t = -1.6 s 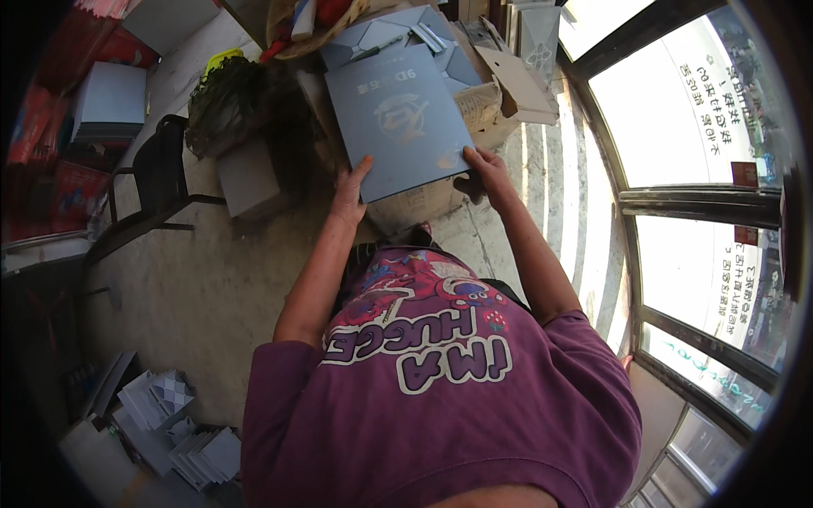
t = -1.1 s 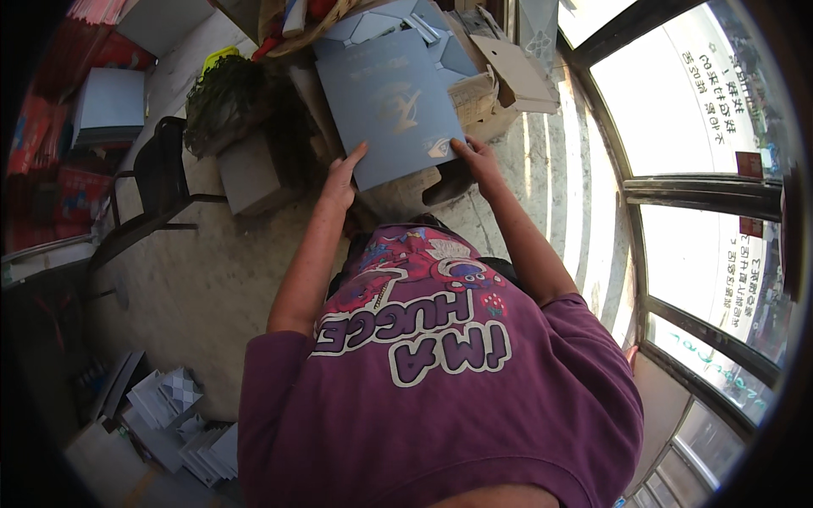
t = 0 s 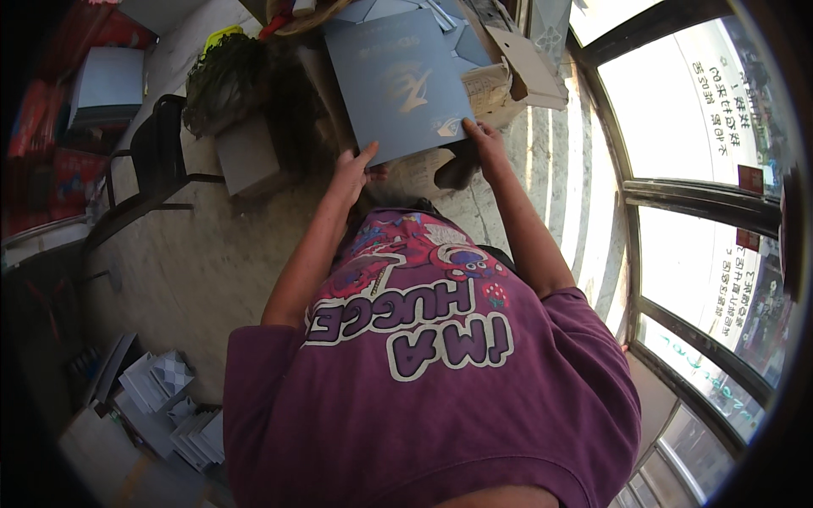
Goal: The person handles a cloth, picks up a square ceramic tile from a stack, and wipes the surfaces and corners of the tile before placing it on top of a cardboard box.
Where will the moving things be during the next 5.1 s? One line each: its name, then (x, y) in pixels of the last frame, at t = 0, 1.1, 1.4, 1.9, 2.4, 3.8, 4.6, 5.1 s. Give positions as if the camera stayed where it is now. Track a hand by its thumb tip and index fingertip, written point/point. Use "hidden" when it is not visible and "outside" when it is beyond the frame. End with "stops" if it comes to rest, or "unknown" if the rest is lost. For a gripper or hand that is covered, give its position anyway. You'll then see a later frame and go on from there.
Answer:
frayed grey cloth: (457, 166) (463, 142) (411, 101) (392, 96) (405, 49) (406, 103) (416, 60) (408, 104)
left hand: (375, 143)/(378, 147) (427, 176)/(425, 160) (380, 114)/(363, 85) (393, 139)/(388, 97) (402, 74)/(408, 37) (411, 153)/(413, 118) (404, 93)/(410, 70) (395, 107)/(398, 85)
right hand: (466, 121)/(460, 123) (509, 79)/(474, 90) (474, 81)/(471, 63) (412, 126)/(403, 95) (427, 65)/(426, 37) (442, 131)/(435, 110) (438, 87)/(433, 70) (443, 109)/(449, 96)

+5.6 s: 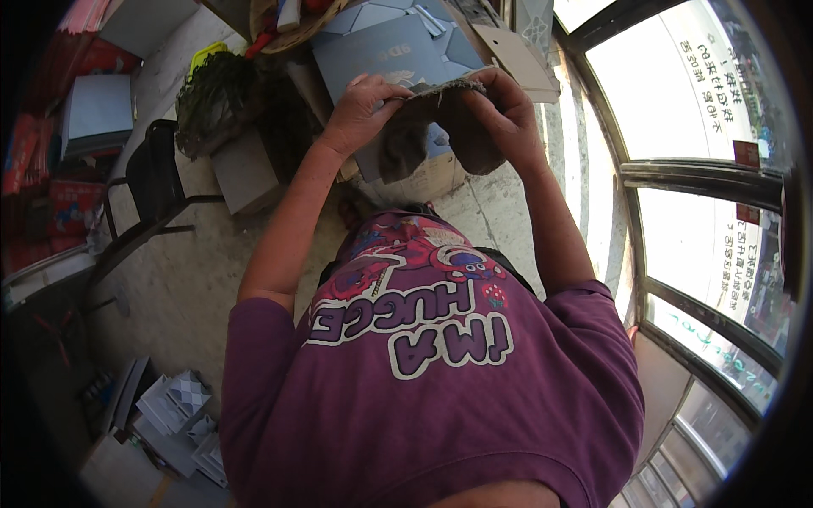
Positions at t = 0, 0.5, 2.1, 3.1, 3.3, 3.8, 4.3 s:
frayed grey cloth: (436, 114) (461, 121) (399, 109) (401, 103) stops
left hand: (395, 106)/(407, 89) (421, 110)/(430, 91) (340, 112)/(334, 90) (361, 96)/(340, 68) (396, 114)/(382, 78) (419, 125)/(421, 87) (423, 119)/(423, 86)
right hand: (467, 96)/(468, 87) (490, 87)/(485, 75) (473, 114)/(476, 102) (454, 69)/(458, 56) (453, 50)/(459, 46) (444, 49)/(452, 46) (458, 35)/(463, 35)

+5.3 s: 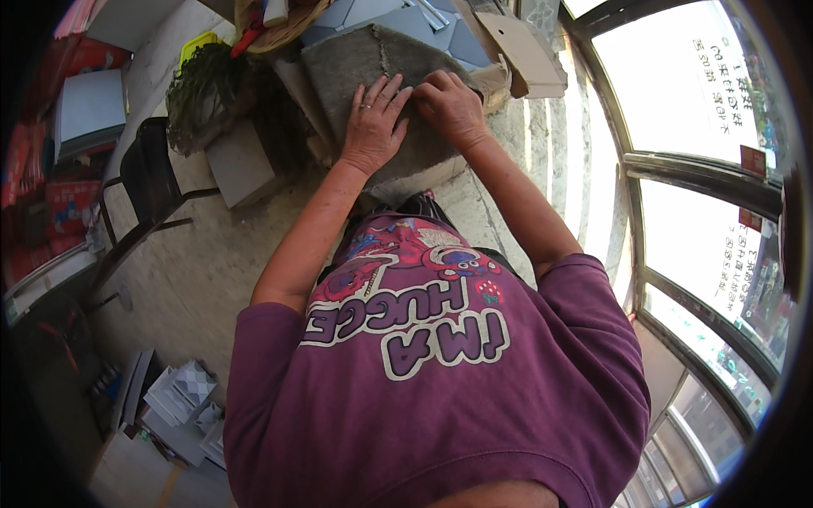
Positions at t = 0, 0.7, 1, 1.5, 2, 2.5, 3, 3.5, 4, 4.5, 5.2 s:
left hand: (402, 119)/(409, 89) (318, 73)/(296, 50) (315, 66)/(302, 46) (314, 70)/(305, 68) (367, 101)/(361, 91) (375, 94)/(368, 87) (345, 96)/(332, 78) (330, 95)/(320, 98) (321, 100)/(314, 98) (319, 122)/(321, 121) (317, 117)/(321, 116)
right hand: (423, 101)/(419, 94) (401, 120)/(391, 94) (401, 122)/(394, 93) (401, 122)/(395, 94) (402, 121)/(394, 93) (398, 119)/(392, 91) (427, 62)/(427, 46) (430, 50)/(435, 42) (431, 47)/(433, 33) (352, 186)/(349, 158) (344, 156)/(351, 141)

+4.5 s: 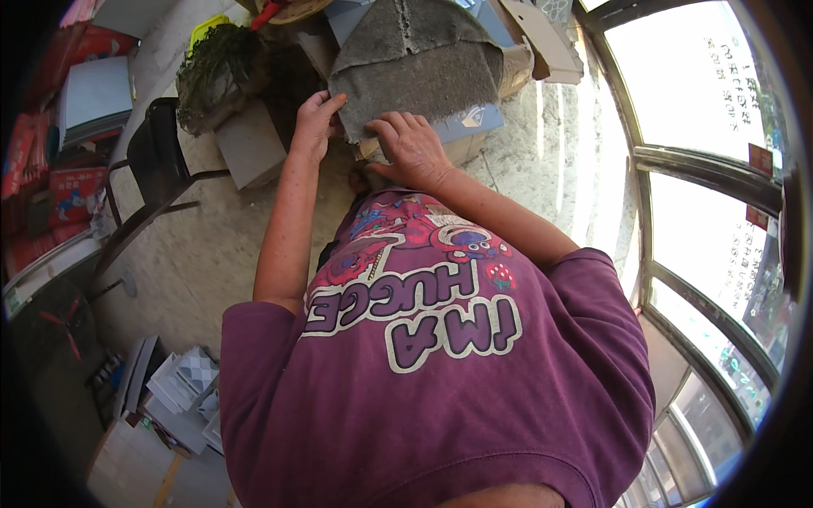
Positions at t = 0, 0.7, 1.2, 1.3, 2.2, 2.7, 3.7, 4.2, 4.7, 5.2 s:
frayed grey cloth: (415, 66) (415, 59) (420, 55) (420, 54) (423, 54) (420, 54) (425, 56) (421, 50) (416, 50) (409, 49)
left hand: (343, 93)/(343, 93) (341, 88)/(345, 87) (343, 68)/(337, 73) (345, 65)/(337, 70) (350, 63)/(344, 59) (343, 60)/(335, 52) (406, 92)/(392, 53) (440, 136)/(447, 102) (442, 140)/(446, 105) (439, 149)/(443, 111)
right hand: (376, 157)/(375, 128) (370, 126)/(377, 110) (419, 64)/(422, 63) (418, 65)/(421, 63) (419, 53)/(422, 49) (420, 55)/(426, 48) (502, 84)/(506, 85) (500, 86)/(501, 89) (500, 42)/(499, 39) (445, 19)/(446, 14)

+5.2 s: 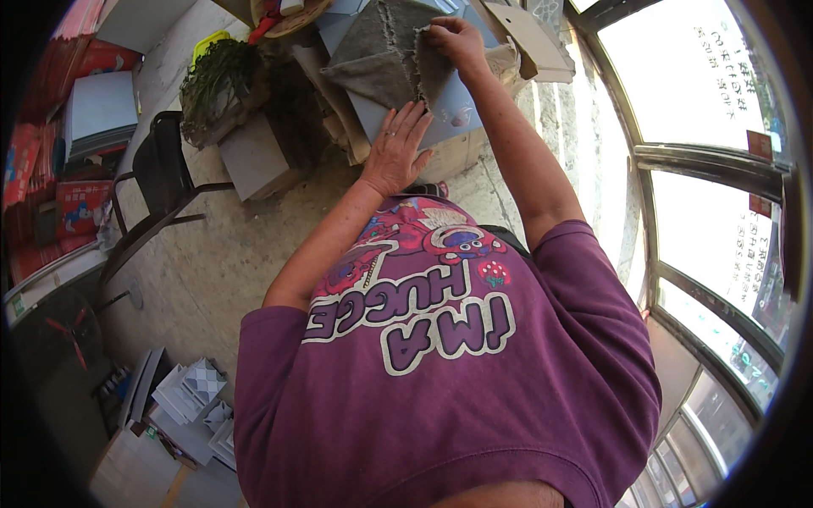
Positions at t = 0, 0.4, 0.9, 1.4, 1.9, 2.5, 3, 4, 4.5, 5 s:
frayed grey cloth: (395, 56) (397, 55) (399, 54) (405, 56) (405, 76) (404, 77) (402, 79) (399, 77) stops
left hand: (429, 151)/(430, 114) (428, 156)/(433, 122) (359, 107)/(363, 80) (349, 87)/(355, 79) (370, 115)/(368, 103) (360, 65)/(345, 66) (348, 60)/(333, 66) (336, 48)/(327, 47) (368, 134)/(360, 118) (367, 133)/(361, 119)
right hand: (429, 25)/(431, 20) (427, 76)/(420, 50) (429, 124)/(427, 104) (434, 126)/(431, 120) (462, 127)/(462, 117) (463, 63)/(468, 60) (454, 42)/(460, 39) (437, 21)/(444, 11) (454, 112)/(453, 101) (462, 118)/(463, 113)

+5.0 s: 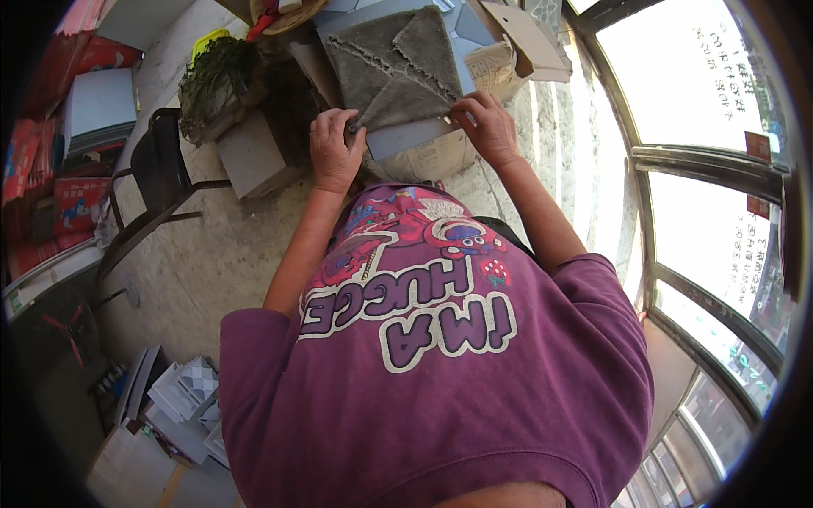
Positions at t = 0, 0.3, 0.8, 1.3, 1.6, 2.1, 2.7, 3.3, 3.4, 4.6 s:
frayed grey cloth: (394, 69) (395, 71) (396, 69) (395, 70) (395, 74) (402, 90) stops
left hand: (362, 130)/(356, 115) (373, 138)/(373, 116) (370, 128)/(373, 111) (364, 128)/(374, 113) (364, 129)/(373, 119) (368, 149)/(375, 139) (370, 151)/(376, 137) (371, 150)/(377, 137) (371, 150)/(377, 137) (377, 149)/(370, 137)
right hand: (457, 115)/(458, 110) (458, 120)/(456, 112) (457, 113)/(456, 108) (462, 108)/(460, 101) (468, 111)/(464, 103) (471, 132)/(467, 125) (472, 126)/(467, 118) (472, 129)/(463, 123) stops

